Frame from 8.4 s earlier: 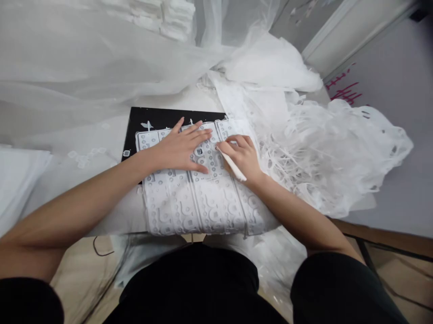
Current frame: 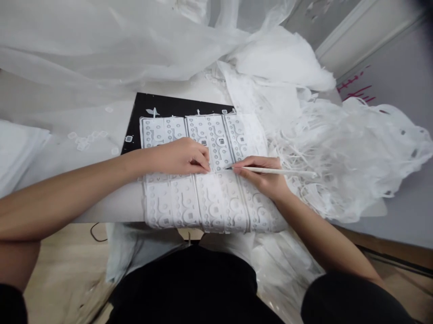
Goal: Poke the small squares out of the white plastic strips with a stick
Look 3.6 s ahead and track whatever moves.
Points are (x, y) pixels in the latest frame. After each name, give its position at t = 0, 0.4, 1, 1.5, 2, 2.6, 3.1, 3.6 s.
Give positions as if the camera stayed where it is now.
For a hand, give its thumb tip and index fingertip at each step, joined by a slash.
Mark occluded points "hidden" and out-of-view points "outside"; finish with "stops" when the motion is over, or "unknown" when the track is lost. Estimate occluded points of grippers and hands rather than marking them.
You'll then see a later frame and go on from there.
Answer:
white poking stick: (272, 171) (270, 173) (268, 175) (264, 180) (259, 202) (267, 180) (289, 154) (290, 165)
left hand: (207, 171)/(209, 176) (206, 169)/(208, 175) (200, 177)/(202, 178) (204, 173)/(205, 178) (199, 173)/(204, 172) (203, 168)/(199, 170) (207, 146)/(206, 150) (213, 184)/(219, 145)
right hand: (235, 170)/(234, 168) (233, 170)/(232, 169) (233, 170)/(227, 169) (231, 174)/(224, 171) (233, 180)/(221, 177) (238, 160)/(235, 157) (254, 141)/(252, 136) (256, 148)/(249, 149)

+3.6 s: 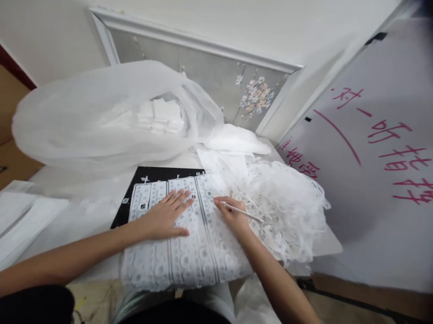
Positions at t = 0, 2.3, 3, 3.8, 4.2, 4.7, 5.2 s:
white poking stick: (241, 212) (212, 171) (210, 191) (222, 166) (222, 167) (221, 171) (225, 182)
left hand: (189, 233)/(194, 199) (194, 195)/(192, 197) unknown
right hand: (216, 201)/(214, 201) (193, 176)/(194, 177) (193, 181)/(190, 183) (204, 175)/(206, 176) (204, 171)/(206, 173) (204, 176)/(204, 176) (208, 171)/(206, 172)

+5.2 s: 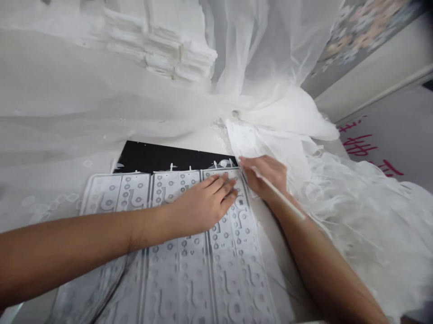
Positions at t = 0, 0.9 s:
white poking stick: (276, 191) (270, 215)
left hand: (224, 203)/(236, 191) (232, 257)/(234, 242)
right hand: (244, 164)/(240, 165) (227, 210)/(226, 209)

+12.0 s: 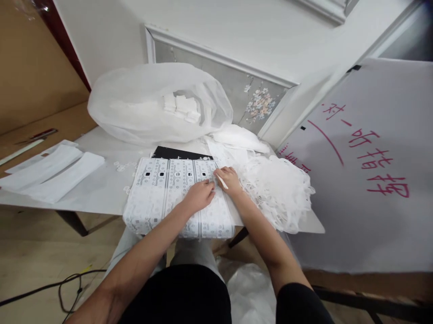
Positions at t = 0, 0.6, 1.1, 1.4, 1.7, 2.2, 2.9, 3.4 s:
white poking stick: (222, 181) (225, 184) (222, 185) (221, 186) (219, 190) (222, 200) (232, 187) (233, 187)
left hand: (214, 192)/(214, 190) (215, 192)/(206, 175) (216, 194)/(204, 174) (216, 193)/(204, 174) (214, 194)/(204, 175) (211, 198)/(204, 176) (213, 198)/(205, 178) (211, 196)/(211, 186)
right hand: (217, 175)/(216, 175) (211, 187)/(211, 188) (208, 188)/(208, 189) (208, 190)/(208, 190) (208, 191)/(206, 192) (205, 192)/(202, 192) (221, 188)/(219, 188) (219, 189)/(218, 190)

